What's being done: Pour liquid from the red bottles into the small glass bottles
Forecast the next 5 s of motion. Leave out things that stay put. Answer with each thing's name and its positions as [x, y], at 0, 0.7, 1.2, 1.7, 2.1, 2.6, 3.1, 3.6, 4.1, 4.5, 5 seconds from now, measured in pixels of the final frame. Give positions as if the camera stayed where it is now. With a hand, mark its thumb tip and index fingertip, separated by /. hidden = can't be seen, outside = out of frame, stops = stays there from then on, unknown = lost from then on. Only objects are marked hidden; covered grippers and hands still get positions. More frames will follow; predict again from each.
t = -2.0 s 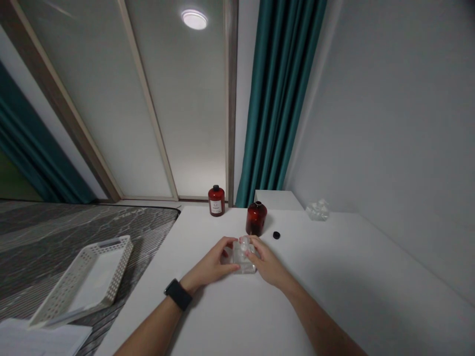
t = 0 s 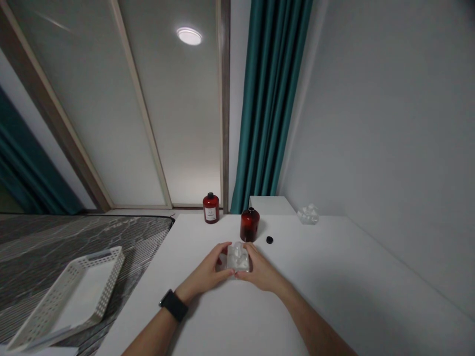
small square glass bottle: [237, 258] [244, 267] stops
black bottle cap: [269, 239] [270, 240] [269, 240] [269, 239] [270, 232] [252, 204] [252, 207] stops
left hand: [233, 270]/[233, 246] [235, 276]/[238, 253] [228, 255]/[232, 242] [246, 219]/[244, 208] [247, 218]/[251, 209] [247, 220]/[250, 209] [251, 220]/[251, 211] [253, 221]/[250, 213] stops
right hand: [236, 275]/[236, 249] [270, 250]/[265, 235] [270, 245]/[266, 232] [267, 240]/[265, 237] [271, 231]/[266, 229] [254, 208]/[253, 208] [255, 212]/[251, 212] [255, 212]/[253, 210] [254, 214]/[251, 211] [256, 214]/[253, 211] [258, 210]/[252, 205]

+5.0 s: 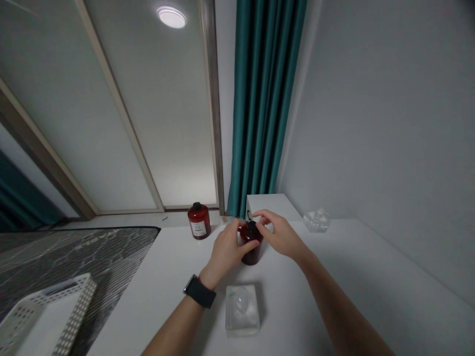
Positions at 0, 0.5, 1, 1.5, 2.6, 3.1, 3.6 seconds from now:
red bottle with white label: [251, 244] [251, 244] [251, 243] [252, 243] [254, 246] [254, 244] [242, 248]
black bottle cap: [252, 224] [252, 225] [253, 225] [253, 224] [256, 227] [254, 226] [243, 229]
left hand: [255, 241]/[247, 230] [256, 241]/[247, 230] [256, 240]/[247, 230] [257, 241]/[247, 231] [258, 246]/[256, 225] [260, 244]/[250, 225] [249, 247]/[249, 224]
right hand: [258, 225]/[250, 219] [256, 228]/[247, 220] [253, 230]/[243, 219] [253, 229]/[243, 217] [259, 231]/[247, 217] [258, 230]/[251, 222] [249, 236]/[240, 222]

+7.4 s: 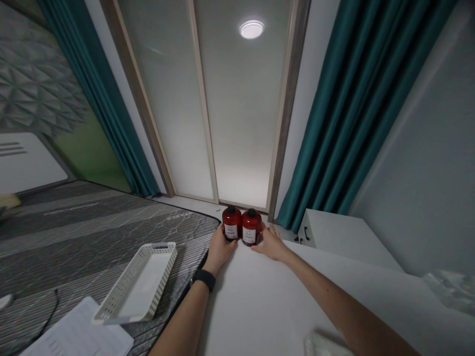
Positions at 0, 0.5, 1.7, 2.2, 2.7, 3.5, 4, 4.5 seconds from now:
small square glass bottle: [325, 345] [325, 345] outside [319, 347] [320, 348] [330, 339] [382, 331] [446, 327]
left hand: [234, 240]/[231, 225] [234, 237]/[218, 217] outside/[329, 338] outside/[320, 332] outside/[322, 336] outside/[335, 342] outside/[388, 332] outside/[452, 325]
right hand: [252, 248]/[255, 220] [276, 256]/[274, 231] [350, 349]/[326, 325] [344, 341]/[324, 338] outside/[327, 338] outside/[340, 336] outside/[399, 332] [471, 353]/[466, 315]

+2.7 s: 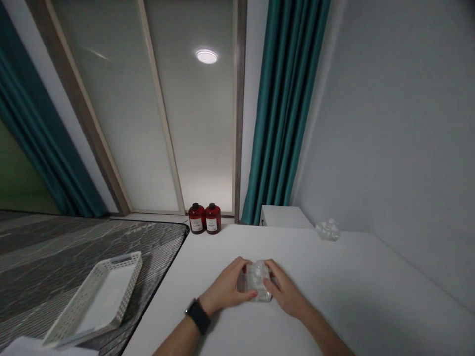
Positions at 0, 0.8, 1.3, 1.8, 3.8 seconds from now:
small square glass bottle: [258, 281] [262, 275] [289, 262] [319, 252] [335, 244]
left hand: [254, 295]/[254, 268] [264, 292]/[262, 270] [293, 273]/[289, 257] [321, 259]/[317, 246] unknown
right hand: [263, 279]/[257, 268] [269, 290]/[263, 264] [298, 272]/[293, 254] [322, 255]/[322, 239] [346, 253]/[346, 235]

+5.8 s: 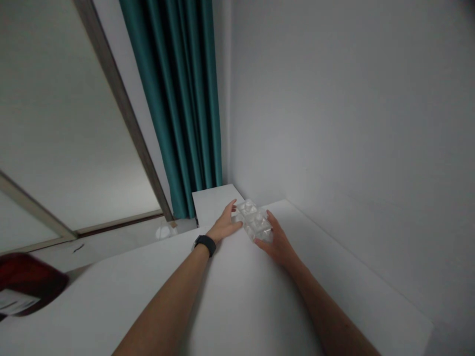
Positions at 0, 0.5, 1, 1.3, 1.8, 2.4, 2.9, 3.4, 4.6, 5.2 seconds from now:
left hand: [242, 224]/[237, 200] [236, 235]/[234, 211] [235, 245]/[235, 222] [232, 262]/[232, 236] [219, 286]/[221, 257] [198, 287]/[205, 268] outside/[105, 339] outside outside outside
right hand: [257, 239]/[266, 212] [266, 235]/[269, 211] [269, 232]/[274, 211] [267, 240]/[279, 217] [256, 266]/[261, 242] [231, 289]/[228, 262] [137, 341]/[121, 324] outside stops

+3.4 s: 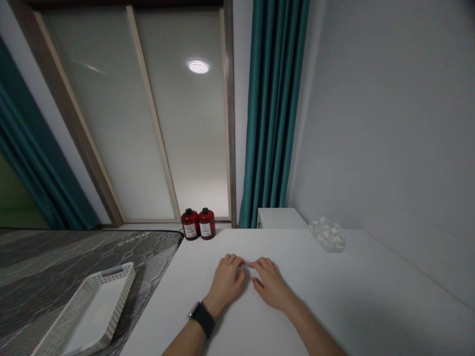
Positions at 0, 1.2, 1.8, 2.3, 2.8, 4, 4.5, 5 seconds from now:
small square glass bottle: [318, 229] [318, 229] [318, 229] [318, 229] [318, 229] [318, 229] [317, 228] [305, 234]
right hand: [257, 280]/[247, 269] [257, 279]/[248, 271] [257, 280]/[247, 270] [256, 280]/[247, 271] [256, 280]/[247, 271] [290, 225]/[289, 221] [316, 222]/[318, 218] [305, 230]/[306, 224]

